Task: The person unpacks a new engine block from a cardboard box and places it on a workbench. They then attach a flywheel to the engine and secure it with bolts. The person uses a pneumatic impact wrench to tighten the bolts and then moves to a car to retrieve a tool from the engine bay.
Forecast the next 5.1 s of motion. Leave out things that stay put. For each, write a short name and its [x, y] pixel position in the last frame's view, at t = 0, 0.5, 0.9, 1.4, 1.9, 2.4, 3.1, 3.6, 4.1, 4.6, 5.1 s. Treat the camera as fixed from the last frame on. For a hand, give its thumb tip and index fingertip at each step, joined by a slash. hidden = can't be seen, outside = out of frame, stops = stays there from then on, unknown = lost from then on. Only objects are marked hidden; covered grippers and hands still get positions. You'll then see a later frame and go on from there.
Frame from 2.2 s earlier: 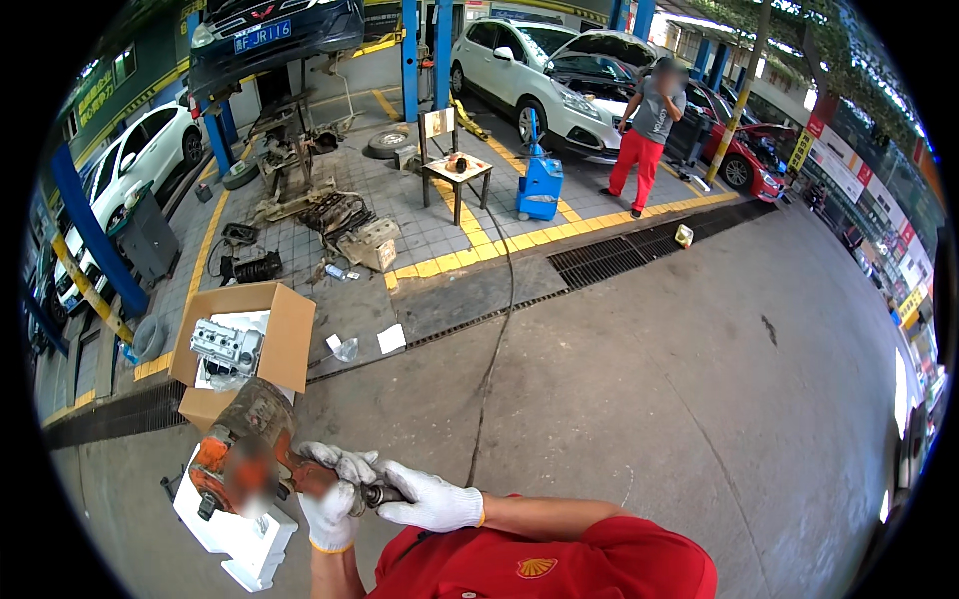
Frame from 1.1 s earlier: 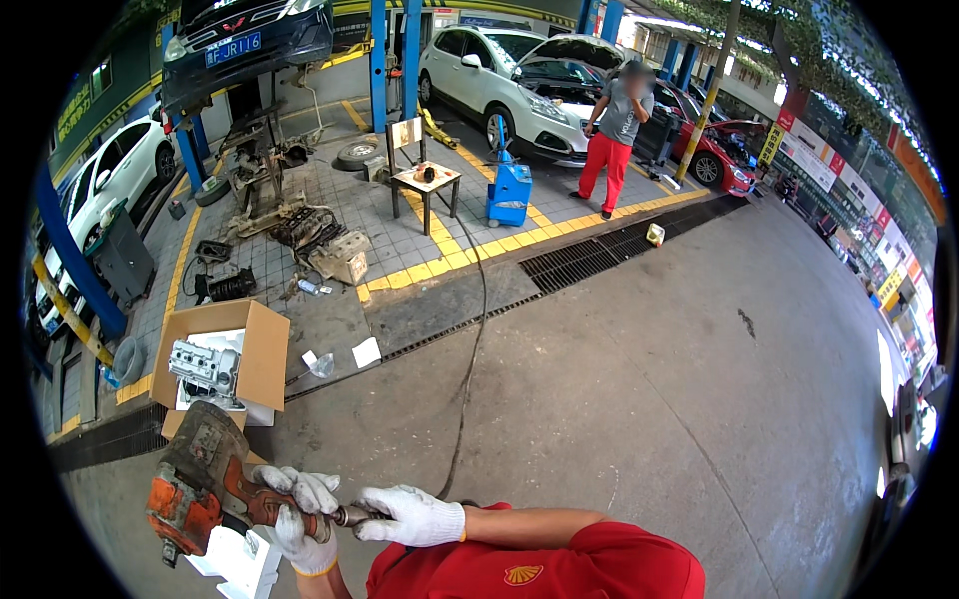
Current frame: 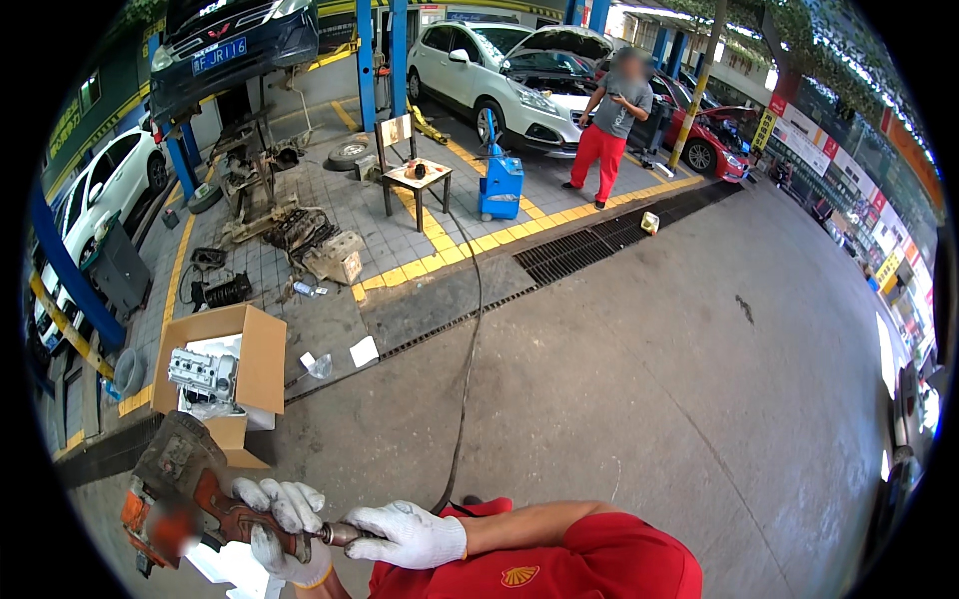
orange and grey pneumatic impact wrench: [192, 497] [180, 511] [173, 516] [173, 546] [183, 536] [190, 494] [220, 399] [231, 381] [244, 342] [219, 306] [233, 306]
black air hose: [465, 389] [468, 390] [481, 385] [488, 378] [500, 356] [420, 358] [295, 344] [286, 317] [276, 272] [254, 264] [263, 276]
left hand: [259, 527]/[261, 499] [259, 542]/[256, 514] [254, 550]/[251, 527] [276, 565]/[264, 536] [310, 531]/[296, 500] [274, 487]/[270, 460] [246, 395]/[248, 392] [243, 369]/[251, 370] [241, 332]/[255, 332] [223, 353]/[240, 360] [232, 444]/[240, 454]
right hand: [353, 550]/[357, 536] [352, 558]/[350, 539] [356, 562]/[354, 546] [368, 567]/[362, 547] [386, 552]/[378, 530] [368, 516]/[358, 497] [276, 412]/[283, 407] [269, 373]/[284, 376] [250, 322]/[261, 323] [228, 299]/[240, 299] [240, 305]/[252, 307]

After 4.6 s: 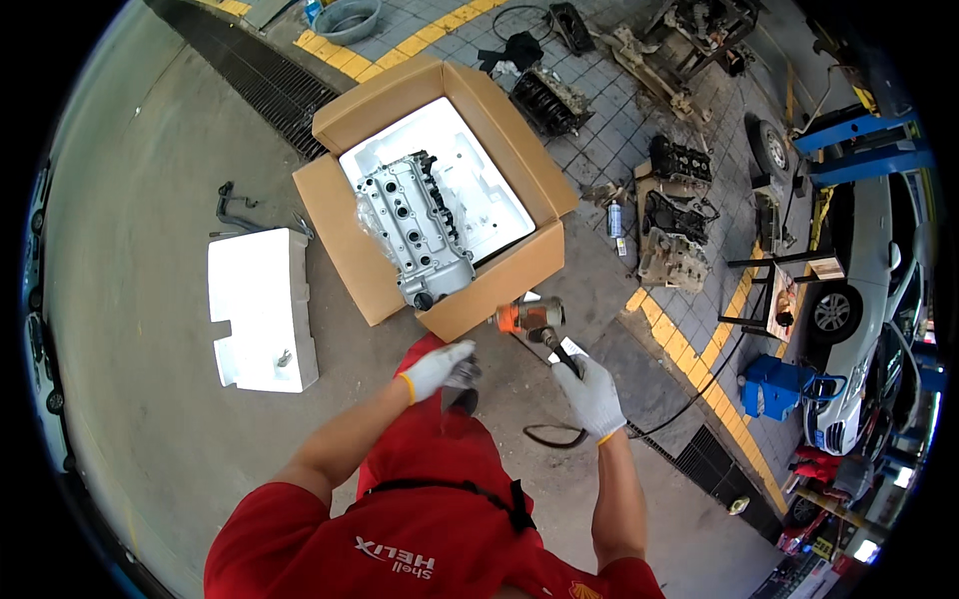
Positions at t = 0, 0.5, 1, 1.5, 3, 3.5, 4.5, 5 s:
orange and grey pneumatic impact wrench: [535, 319] [550, 288] [488, 360] hidden [327, 198] stops
black air hose: [632, 436] [621, 398] [610, 431] [576, 474] [465, 328] [475, 334] [526, 315] [526, 315]
left hand: [465, 345]/[473, 362] [362, 371]/[360, 380] [468, 373]/[480, 399] [393, 364]/[413, 377] [349, 222]/[344, 232] [366, 242]/[354, 249] [344, 422]/[341, 416] [435, 451]/[424, 449]
right hand: [558, 370]/[568, 382] [558, 342]/[564, 351] [495, 406]/[507, 407] [393, 436]/[401, 421] [433, 485]/[438, 486] [428, 478]/[432, 479] [495, 554]/[491, 553] [536, 540]/[533, 534]

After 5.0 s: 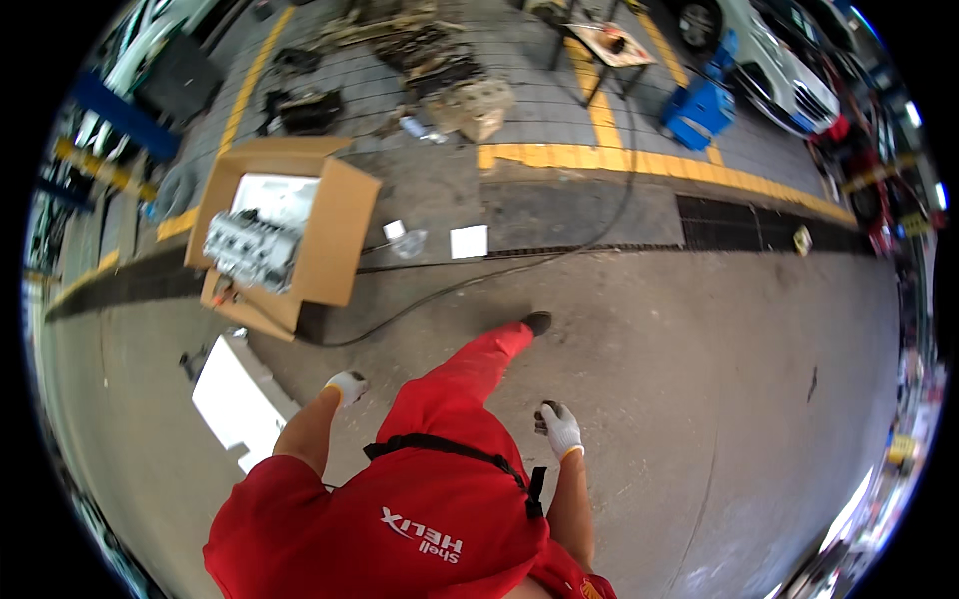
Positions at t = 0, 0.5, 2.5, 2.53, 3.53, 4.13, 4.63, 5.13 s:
left hand: [370, 385]/[364, 392] [612, 221]/[601, 214] [819, 234]/[813, 233] [821, 233]/[815, 232] [835, 199]/[833, 202] [837, 148]/[834, 150] [833, 148]/[831, 149] [830, 129]/[829, 132]
right hand: [547, 408]/[544, 405] [634, 449]/[631, 447] [857, 286]/[855, 285] [856, 285]/[855, 285] [862, 222]/[859, 222] [860, 207]/[859, 208] [857, 176]/[856, 177] [866, 139]/[866, 140]

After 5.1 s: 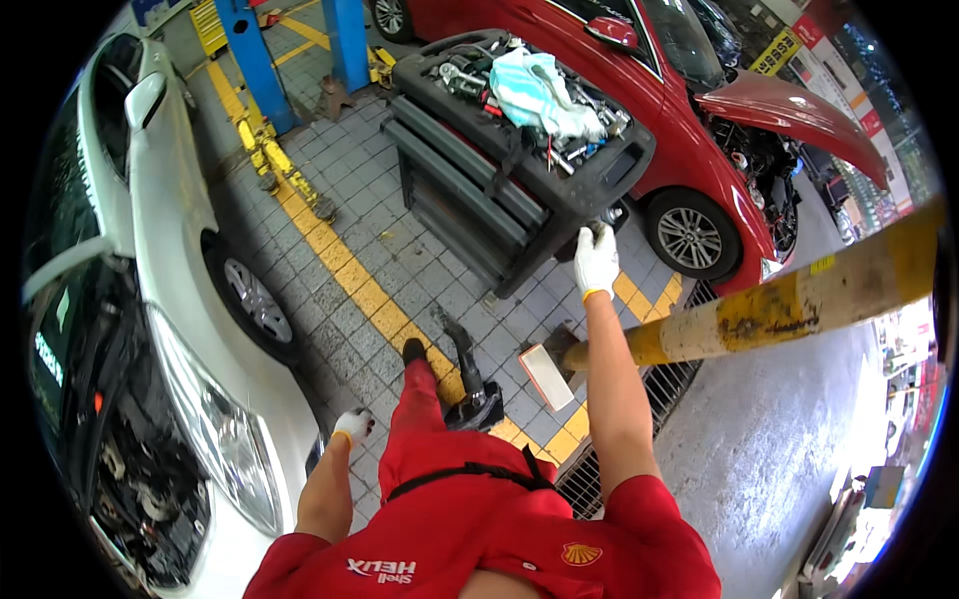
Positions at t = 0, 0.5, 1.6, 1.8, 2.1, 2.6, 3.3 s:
long chrome socket: [559, 160] [559, 160] [561, 110] [548, 93] [513, 75] [496, 94] hidden
left hand: [368, 413]/[373, 418] [508, 195]/[508, 190] [547, 99]/[561, 96] [532, 79]/[549, 82] [495, 56]/[524, 63] [485, 68]/[499, 85] [452, 155]/[452, 165]
right hand: [583, 231]/[590, 229] [602, 193]/[610, 193] stops

